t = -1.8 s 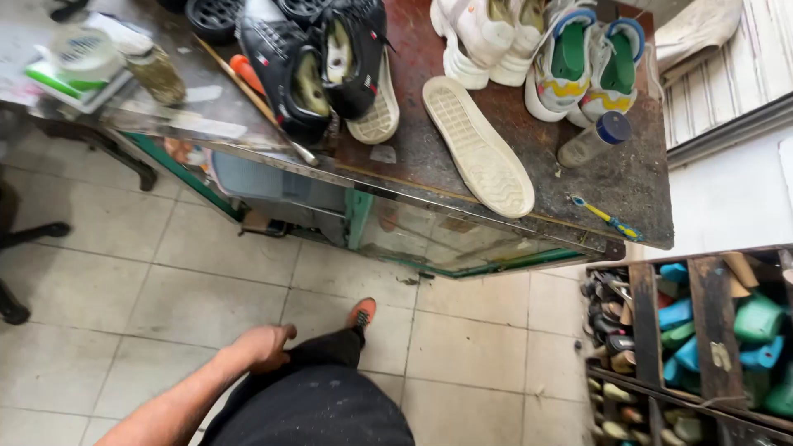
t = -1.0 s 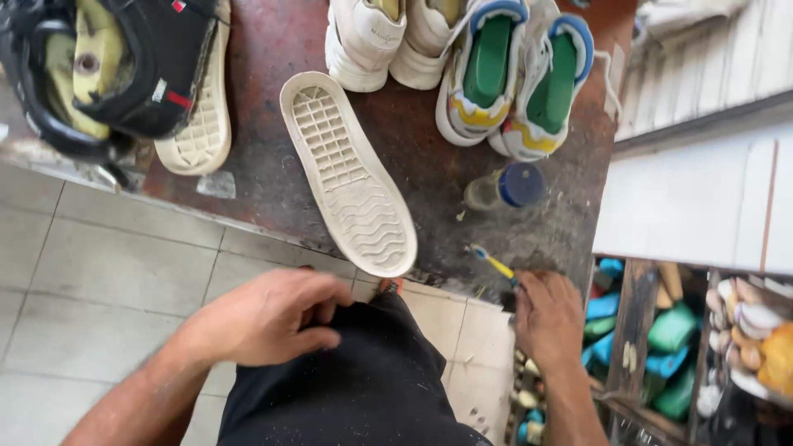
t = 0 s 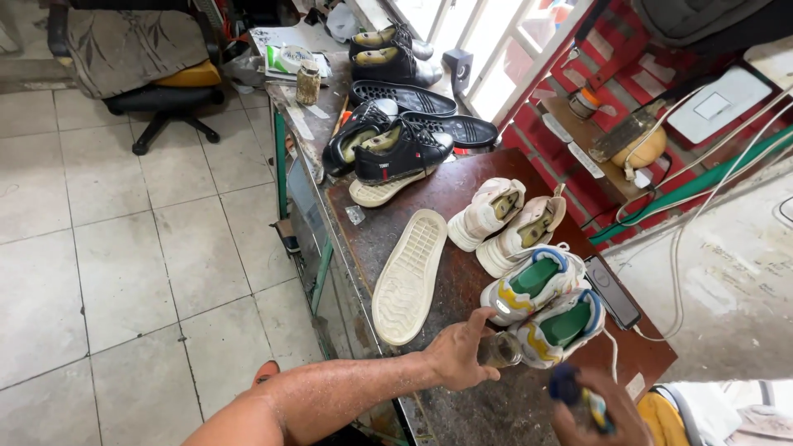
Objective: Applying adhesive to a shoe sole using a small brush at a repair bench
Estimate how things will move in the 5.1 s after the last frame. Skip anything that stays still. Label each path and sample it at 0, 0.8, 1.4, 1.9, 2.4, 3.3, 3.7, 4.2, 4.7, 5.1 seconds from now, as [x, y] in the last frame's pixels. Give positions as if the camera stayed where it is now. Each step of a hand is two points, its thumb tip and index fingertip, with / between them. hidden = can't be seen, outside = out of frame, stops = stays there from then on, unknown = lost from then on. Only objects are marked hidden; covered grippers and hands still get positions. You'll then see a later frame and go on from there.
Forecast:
yellow and blue toothbrush: [597, 409] [583, 412] [498, 338] [514, 346] [448, 373] [372, 349] [321, 360] [255, 352] [188, 356] [147, 348]
dark blue jar lid: [564, 383] outside stops
cream rubber shoe sole: [410, 276] [411, 268] [393, 267] [390, 270] [405, 270] [364, 254] [255, 257] [143, 310] [127, 304] [194, 301]
left hand: [498, 378]/[495, 311] [386, 323]/[373, 306] [339, 275]/[360, 291] [352, 260]/[392, 285] [364, 284]/[402, 286] [308, 332]/[359, 260] [246, 381]/[276, 300] [177, 311]/[230, 309] [162, 315]/[189, 278] [155, 277]/[210, 303]
right hand: [559, 403]/[566, 373] [618, 441]/[609, 433] [505, 345]/[504, 344] [530, 373]/[529, 372] [452, 414]/[465, 411] [381, 364]/[378, 364] [334, 371]/[331, 382] [261, 367]/[259, 359] [205, 372]/[196, 357] [179, 346]/[161, 359]

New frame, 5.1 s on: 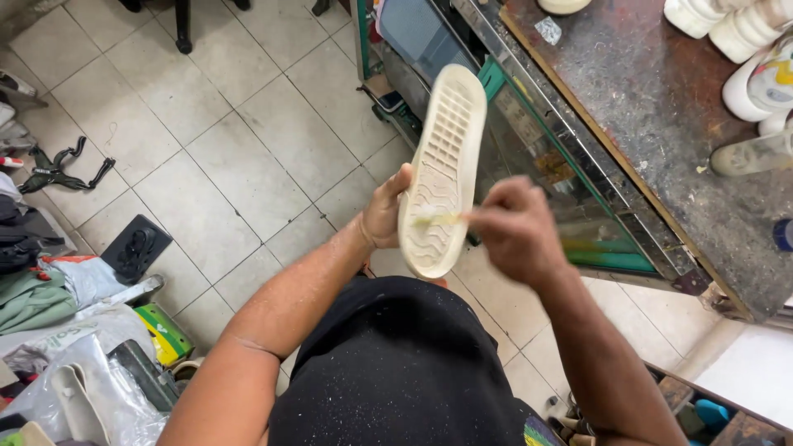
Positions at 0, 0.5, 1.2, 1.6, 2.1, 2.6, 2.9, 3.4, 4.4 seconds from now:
yellow and blue toothbrush: [454, 219] [474, 186] [474, 198] [461, 223] [460, 247] [715, 213] outside outside [628, 205]
cream rubber shoe sole: [442, 171] [458, 210] [456, 212] [450, 179] [468, 121] [528, 168] [605, 138] [633, 139] [589, 177]
left hand: [409, 157]/[464, 169] [425, 189]/[472, 210] [422, 187]/[471, 223] [420, 158]/[462, 189] [448, 190]/[446, 124] [567, 192]/[581, 110] [644, 189]/[657, 102] [610, 175]/[645, 144] [572, 151]/[597, 192]
right hand: [474, 212]/[464, 226] [487, 172]/[482, 190] [492, 203]/[475, 201] [471, 216]/[475, 229] [471, 254]/[463, 247] [726, 245]/[716, 213] outside outside [649, 222]/[644, 207]

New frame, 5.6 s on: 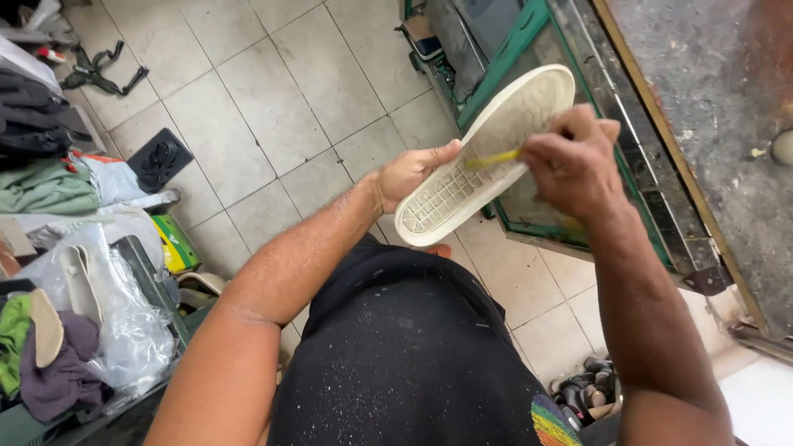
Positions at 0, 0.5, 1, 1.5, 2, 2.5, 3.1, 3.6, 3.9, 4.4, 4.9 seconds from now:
yellow and blue toothbrush: [506, 156] [365, 155] [342, 122] [334, 138] [403, 107] [335, 142] [318, 157] [318, 148] [349, 167] [348, 184] [383, 149]
cream rubber shoe sole: [484, 156] [354, 101] [297, 61] [303, 8] [337, 22] [355, 50] [359, 96] [360, 83] [355, 62] [330, 39] [323, 58]
left hand: [454, 146]/[481, 172] [339, 103]/[369, 110] [283, 77]/[325, 62] [289, 36]/[318, 10] [324, 55]/[347, 29] [337, 57]/[374, 76] [339, 92]/[373, 118] [339, 92]/[377, 110] [333, 79]/[365, 72] [321, 82]/[327, 37] [315, 78]/[344, 55]
right hand: [526, 148]/[531, 154] [380, 144]/[376, 154] [354, 116]/[351, 123] [338, 140]/[346, 142] [419, 103]/[423, 114] [344, 132]/[352, 141] [327, 139]/[338, 154] [330, 135]/[337, 148] [365, 168]/[372, 166] [353, 192]/[354, 201] [393, 144]/[403, 155]

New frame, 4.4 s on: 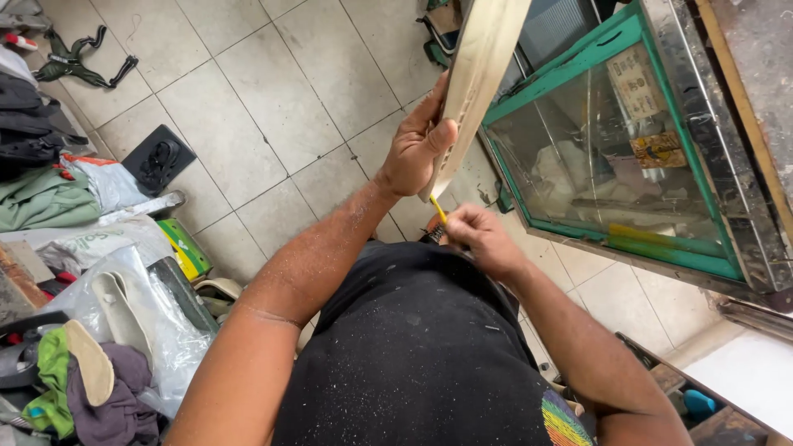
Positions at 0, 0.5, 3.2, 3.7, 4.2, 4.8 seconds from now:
yellow and blue toothbrush: [441, 214] [480, 178] hidden hidden hidden [744, 34]
cream rubber shoe sole: [473, 84] [464, 104] outside outside outside hidden
left hand: [449, 124]/[450, 73] [445, 121]/[467, 92] outside outside outside outside
right hand: [446, 222]/[449, 231] [492, 174]/[502, 185] unknown

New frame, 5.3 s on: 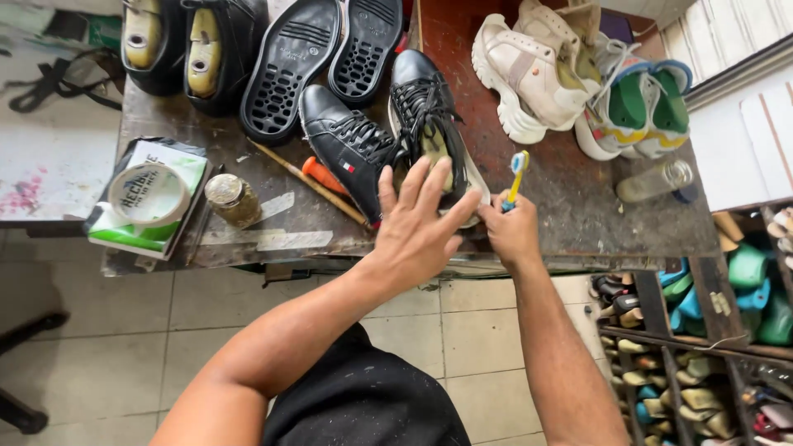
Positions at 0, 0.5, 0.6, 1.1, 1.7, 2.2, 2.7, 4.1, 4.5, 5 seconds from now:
yellow and blue toothbrush: [514, 186] [580, 201] [581, 227] [680, 324] [777, 198] [707, 172] [726, 172] [584, 285] [576, 300] [570, 342]
cream rubber shoe sole: [475, 192] [492, 170] [502, 188] [587, 287] [545, 322] [539, 294] [595, 325] [614, 443] outside [583, 428]
black leather sneaker upper: [425, 121] [422, 115] [423, 120] [434, 160] stops
left hand: [451, 239]/[474, 196] [467, 180]/[466, 174] [469, 177]/[467, 175] [597, 304]/[530, 251] [576, 343]/[500, 275] [532, 306]/[517, 275] [592, 330]/[553, 290] [616, 407]/[581, 365] [604, 431]/[570, 381] [596, 415]/[541, 355]
right hand: [483, 209]/[498, 218] [536, 217]/[557, 229] [549, 241]/[568, 253] [633, 344]/[652, 348] outside/[783, 202] [746, 180]/[702, 169] [749, 176]/[731, 168] [592, 281]/[593, 277] [579, 305]/[580, 298] [579, 337]/[584, 337]

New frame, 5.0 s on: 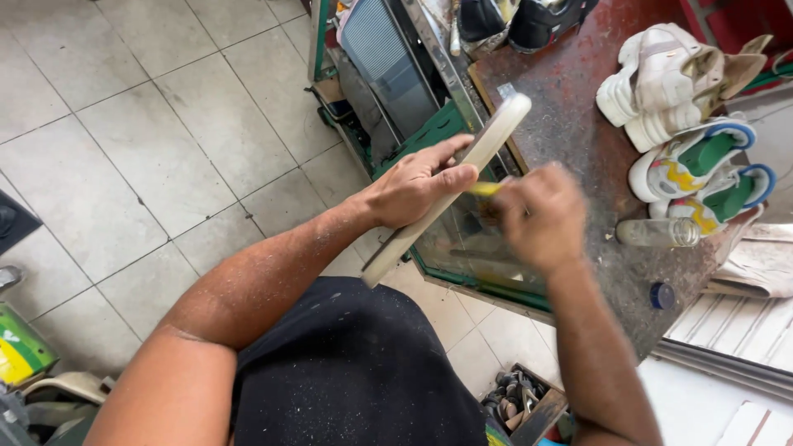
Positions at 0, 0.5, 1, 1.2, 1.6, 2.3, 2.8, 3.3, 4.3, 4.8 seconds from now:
yellow and blue toothbrush: [493, 190] [444, 236] [442, 241] [469, 213] [486, 198] [488, 210] [471, 204] [450, 243] [695, 234] [722, 262]
cream rubber shoe sole: [446, 192] [445, 139] [435, 113] [446, 126] [453, 172] [423, 225] [453, 176] [463, 127] [571, 196] [523, 217]
left hand: [474, 169]/[475, 138] [444, 131]/[458, 86] [419, 122]/[439, 77] [426, 136]/[441, 85] [453, 154]/[469, 122] [460, 187]/[466, 181] [473, 152]/[475, 120] [455, 115]/[469, 87] [512, 159]/[560, 164] [504, 178]/[555, 211]
right hand: [503, 190]/[505, 198] [455, 234]/[456, 236] [448, 246]/[450, 250] [469, 224]/[470, 235] [490, 203]/[496, 202] [502, 203]/[509, 208] [483, 208]/[487, 219] [455, 249]/[458, 250] [706, 246]/[690, 235] [740, 286]/[727, 263]

